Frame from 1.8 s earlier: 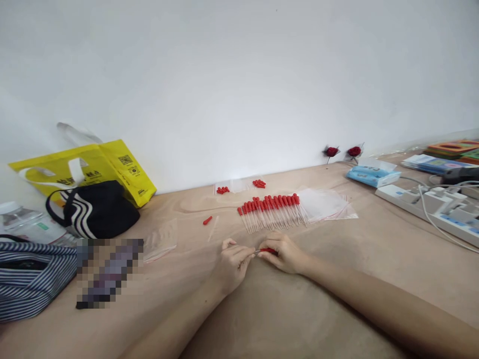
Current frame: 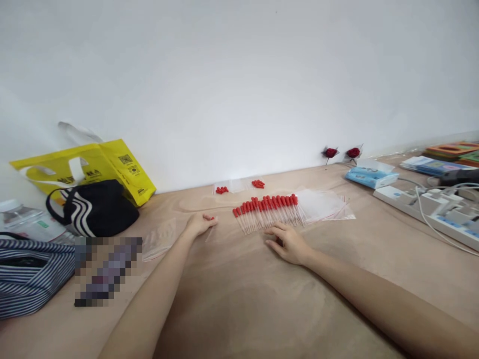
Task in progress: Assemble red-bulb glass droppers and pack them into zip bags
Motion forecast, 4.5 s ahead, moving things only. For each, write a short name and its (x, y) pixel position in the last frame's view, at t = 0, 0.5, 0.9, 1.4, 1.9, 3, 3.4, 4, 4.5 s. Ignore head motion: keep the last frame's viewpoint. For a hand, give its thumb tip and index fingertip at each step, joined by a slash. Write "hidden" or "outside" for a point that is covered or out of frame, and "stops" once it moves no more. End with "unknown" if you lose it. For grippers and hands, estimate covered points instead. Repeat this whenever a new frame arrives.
red rubber dropper bulb: (210, 217) (232, 235) (243, 235) (242, 240) (241, 241) (246, 247) (221, 229) (229, 214) (229, 215)
clear glass dropper tube: (212, 232) (233, 251) (254, 238) (255, 240) (256, 242) (258, 248) (233, 223) (238, 225) (237, 227)
left hand: (217, 222)/(212, 223) (235, 242)/(234, 239) (250, 238)/(247, 238) (245, 243)/(250, 241) (246, 242)/(249, 244) (251, 250)/(253, 253) (225, 228)/(228, 227) (229, 217)/(232, 213) (206, 227)/(206, 220)
right hand: (270, 243)/(264, 237) (260, 249)/(264, 252) (257, 244)/(254, 246) (263, 245)/(256, 245) (263, 248)/(257, 248) (260, 249)/(259, 252) (276, 227)/(271, 224) (287, 216)/(283, 216) (284, 224)/(280, 224)

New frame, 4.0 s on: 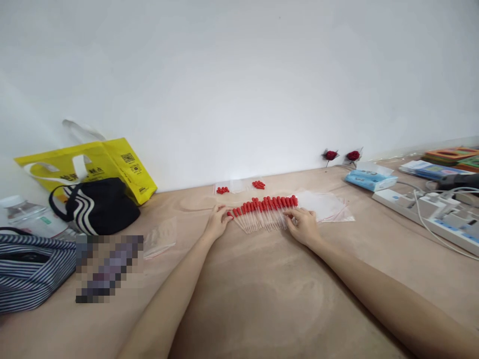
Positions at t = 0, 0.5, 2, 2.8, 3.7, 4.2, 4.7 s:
red rubber dropper bulb: (230, 213) (229, 215) (203, 253) (213, 263) (236, 256) (248, 254) (254, 253)
clear glass dropper tube: (239, 224) (237, 227) (222, 250) (234, 259) (255, 255) (264, 256) (270, 257)
left hand: (229, 216)/(233, 212) (207, 226)/(207, 219) (218, 253)/(223, 246) (221, 261)/(227, 263) (237, 260)/(240, 257) (250, 253)/(244, 254) (250, 267)/(246, 253)
right hand: (287, 217)/(284, 217) (284, 224)/(280, 225) (274, 267)/(263, 252) (268, 272)/(258, 245) (267, 269)/(256, 245) (267, 267)/(256, 246) (271, 271)/(258, 249)

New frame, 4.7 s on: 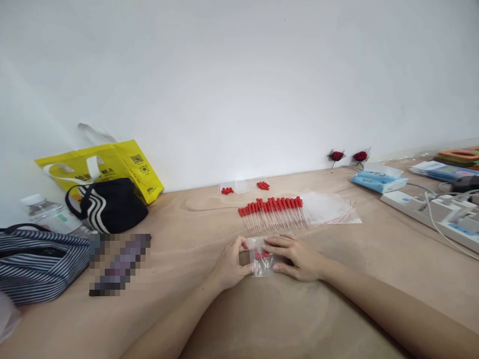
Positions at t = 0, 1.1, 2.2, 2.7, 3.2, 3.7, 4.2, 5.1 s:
red-bulb glass dropper: (245, 219) hidden (255, 256) (265, 260) stops
red-bulb glass dropper: (248, 219) (248, 219) (248, 219) (248, 219) (247, 217) (234, 217) (226, 245) (254, 257)

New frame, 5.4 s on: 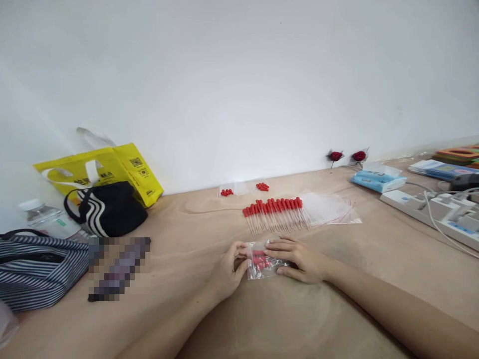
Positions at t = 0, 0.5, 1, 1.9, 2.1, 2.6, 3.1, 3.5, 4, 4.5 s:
red-bulb glass dropper: (249, 221) (249, 221) (246, 219) (223, 254) (227, 256) (222, 260) (207, 261) (218, 261) (250, 265) (262, 261)
left hand: (248, 261)/(249, 250) (239, 234)/(242, 226) (244, 209)/(240, 210) (217, 253)/(208, 252) (221, 256)/(212, 254) (213, 260)/(209, 257) (200, 261)/(191, 259) (210, 260)/(202, 258) (244, 268)/(241, 266) (249, 265)/(255, 253)
right hand: (280, 276)/(263, 255) (282, 285)/(263, 257) (281, 284)/(263, 257) (281, 284)/(264, 257) (281, 284)/(264, 258) (281, 284)/(265, 255) (282, 285)/(265, 255) (282, 284)/(265, 255) (278, 283)/(263, 255) (283, 266)/(269, 246)

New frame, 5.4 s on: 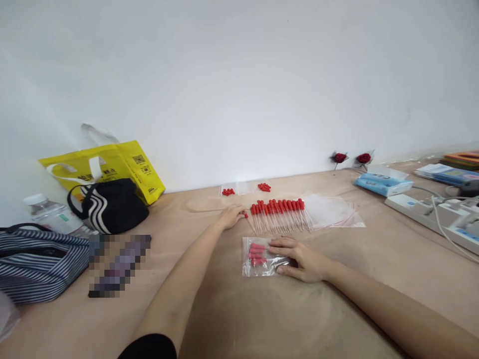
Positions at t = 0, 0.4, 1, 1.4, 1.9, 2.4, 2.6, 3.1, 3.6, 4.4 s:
red-bulb glass dropper: (249, 220) (240, 228) (215, 247) (225, 247) (245, 245) (247, 246) (255, 247) (257, 245) (257, 245) hidden
clear zip bag: (264, 256) (265, 257) (265, 258) (266, 257) (266, 258) (265, 261) (264, 261) (261, 256) (261, 258) (214, 251)
left hand: (243, 216)/(247, 216) (235, 224)/(236, 225) (207, 248)/(214, 247) (217, 249)/(223, 247) (237, 248)/(238, 244) (237, 248)/(238, 247) (247, 248)/(244, 249) (244, 241)/(245, 242) (238, 243)/(233, 242) (216, 264)/(219, 249)

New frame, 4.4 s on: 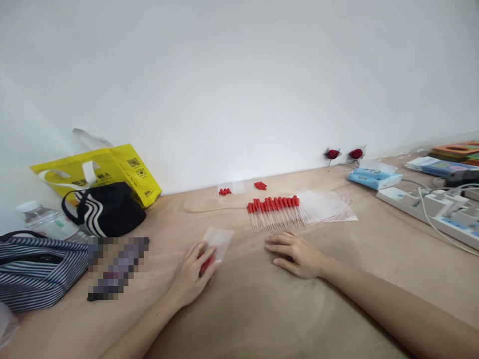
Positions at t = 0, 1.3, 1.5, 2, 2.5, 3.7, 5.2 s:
clear zip bag: (213, 250) (211, 228) stops
clear zip bag: hidden (314, 175) (274, 215) (262, 263) (261, 263) hidden (262, 260)
red-bulb glass dropper: (300, 210) (300, 210) hidden hidden hidden (278, 248) (262, 258)
red-bulb glass dropper: hidden hidden hidden hidden (304, 212) (304, 212) (308, 194)
left hand: (214, 263)/(217, 248) (225, 239)/(222, 234) (223, 235)/(221, 225) (257, 285)/(266, 267) (256, 283)/(265, 265) unknown
right hand: (276, 263)/(265, 250) (326, 179)/(328, 176) (290, 209)/(291, 203) (287, 208)/(287, 207) unknown

